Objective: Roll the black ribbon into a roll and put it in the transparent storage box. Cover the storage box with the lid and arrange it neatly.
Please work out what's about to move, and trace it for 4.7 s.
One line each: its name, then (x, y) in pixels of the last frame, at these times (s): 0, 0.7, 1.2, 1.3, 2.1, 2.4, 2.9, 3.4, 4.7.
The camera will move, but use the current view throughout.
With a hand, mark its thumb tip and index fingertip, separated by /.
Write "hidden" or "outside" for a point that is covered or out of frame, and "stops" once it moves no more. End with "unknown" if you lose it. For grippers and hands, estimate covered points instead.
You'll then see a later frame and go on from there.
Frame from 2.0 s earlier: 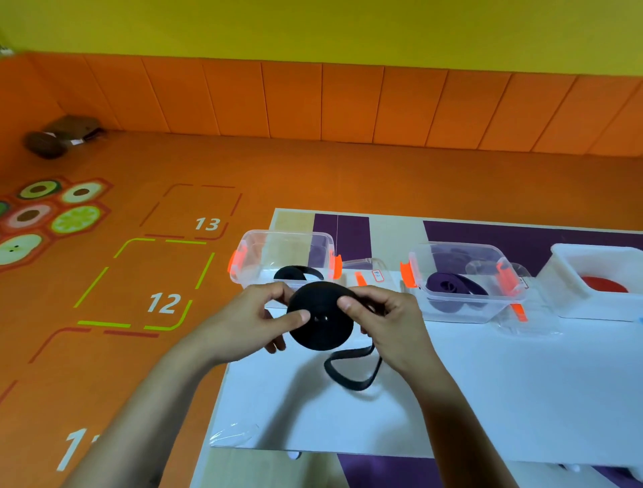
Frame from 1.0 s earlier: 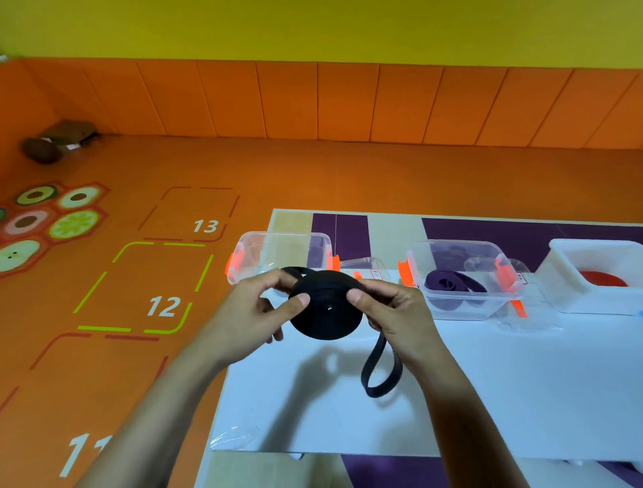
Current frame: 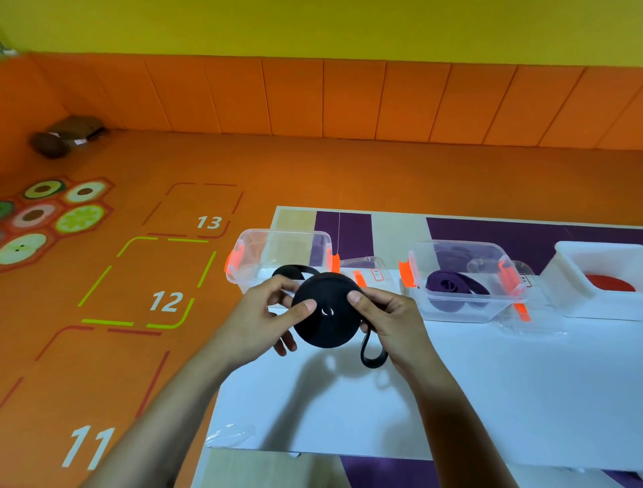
black ribbon roll: (328, 310) (298, 306) (277, 263) (276, 253) (287, 271) (286, 269) (291, 273) stops
clear lid with orange handle: (364, 279) (364, 279) (364, 279) (364, 279) (364, 279) (364, 279) (364, 279) (363, 291) (367, 351)
left hand: (310, 302)/(304, 301) (280, 308)/(278, 306) (254, 267)/(259, 253) (253, 258)/(261, 243) (273, 266)/(276, 271) (273, 268)/(276, 263) (278, 288)/(283, 275) (302, 339)/(308, 337) (320, 376)/(320, 351)
right hand: (353, 292)/(343, 290) (333, 288)/(328, 284) (295, 261)/(292, 246) (294, 253)/(290, 240) (292, 266)/(301, 266) (291, 267)/(300, 262) (305, 277)/(310, 258) (348, 343)/(358, 316) (408, 391)/(424, 364)

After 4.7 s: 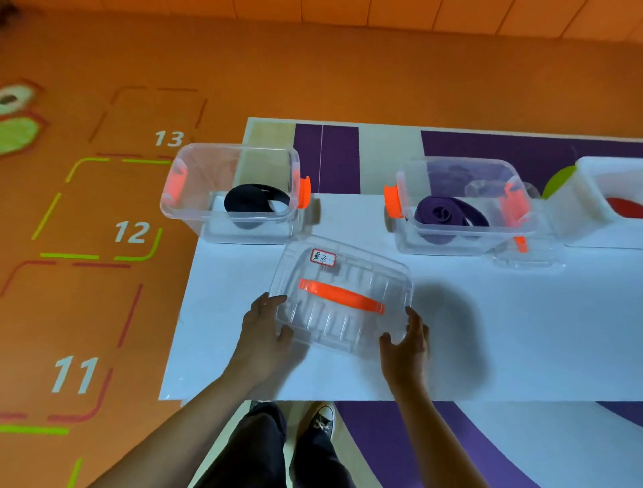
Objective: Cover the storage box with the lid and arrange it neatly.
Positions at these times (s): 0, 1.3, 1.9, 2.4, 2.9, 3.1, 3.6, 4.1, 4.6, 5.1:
clear lid with orange handle: (342, 296) (245, 187) (258, 193) (256, 190) (252, 184) stops
clear lid with orange handle: (514, 225) (514, 225) (514, 225) (514, 225) (514, 225) (514, 225) (514, 225) (515, 226) (519, 264) (513, 297)
left hand: (284, 328)/(285, 299) (171, 204)/(168, 189) (191, 197)/(169, 197) (184, 193)/(174, 178) (214, 204)/(211, 179) (253, 210)/(254, 183) (384, 242)/(382, 226) (439, 275)/(447, 234) (464, 316)/(482, 276) (496, 358)/(515, 333)
right hand: (386, 337)/(405, 308) (286, 200)/(297, 177) (296, 189)/(326, 192) (299, 189)/(310, 181) (303, 204)/(308, 182) (330, 211)/(336, 187) (446, 237)/(445, 219) (522, 279)/(527, 251) (519, 324)/(523, 296) (549, 323)/(545, 299)

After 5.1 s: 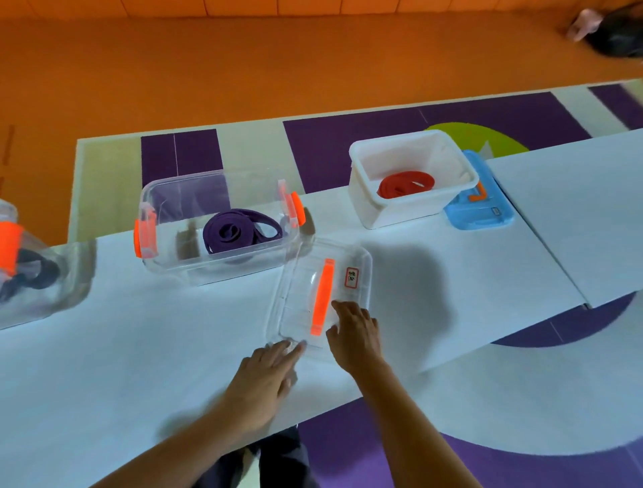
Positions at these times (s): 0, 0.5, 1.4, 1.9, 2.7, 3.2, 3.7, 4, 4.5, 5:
clear lid with orange handle: (323, 297) (291, 324) (261, 303) (225, 218) (226, 219) (224, 216) (221, 211) stops
left hand: (286, 382)/(305, 346) (222, 390)/(232, 362) (166, 338)/(172, 316) (141, 251)/(149, 229) (155, 246)/(125, 244) (154, 246)/(139, 225) (189, 265)/(184, 245) (261, 283)/(262, 262) (419, 309)/(419, 291) (495, 274)/(480, 266)
right hand: (335, 325)/(334, 298) (318, 289)/(329, 259) (316, 302)/(335, 278) (280, 204)/(283, 199) (278, 198)/(297, 206) (285, 205)/(291, 196) (283, 236)/(287, 210) (331, 266)/(333, 238) (460, 286)/(461, 257) (522, 271)/(518, 249)

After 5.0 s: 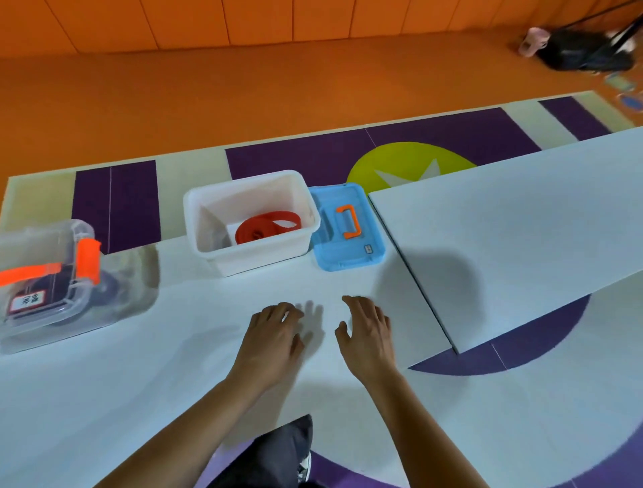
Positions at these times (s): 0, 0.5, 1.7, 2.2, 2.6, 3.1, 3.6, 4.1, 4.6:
blue lid with orange handle: (346, 225) (347, 224) (380, 306) (366, 289) (292, 235) (248, 205) (251, 211) (250, 206) (242, 192)
left hand: (297, 338)/(298, 325) (352, 280)/(347, 254) (345, 321)/(326, 297) (326, 324)/(318, 297) (238, 282)/(236, 251) (192, 244)/(194, 220) (196, 249)/(193, 224) (204, 240)/(197, 217) (189, 193)/(183, 164)
right hand: (344, 327)/(346, 302) (390, 306)/(387, 286) (431, 319)/(425, 301) (410, 304)/(413, 279) (344, 251)/(350, 224) (300, 205)/(304, 187) (308, 207)/(309, 191) (294, 207)/(292, 179) (286, 165)/(278, 127)

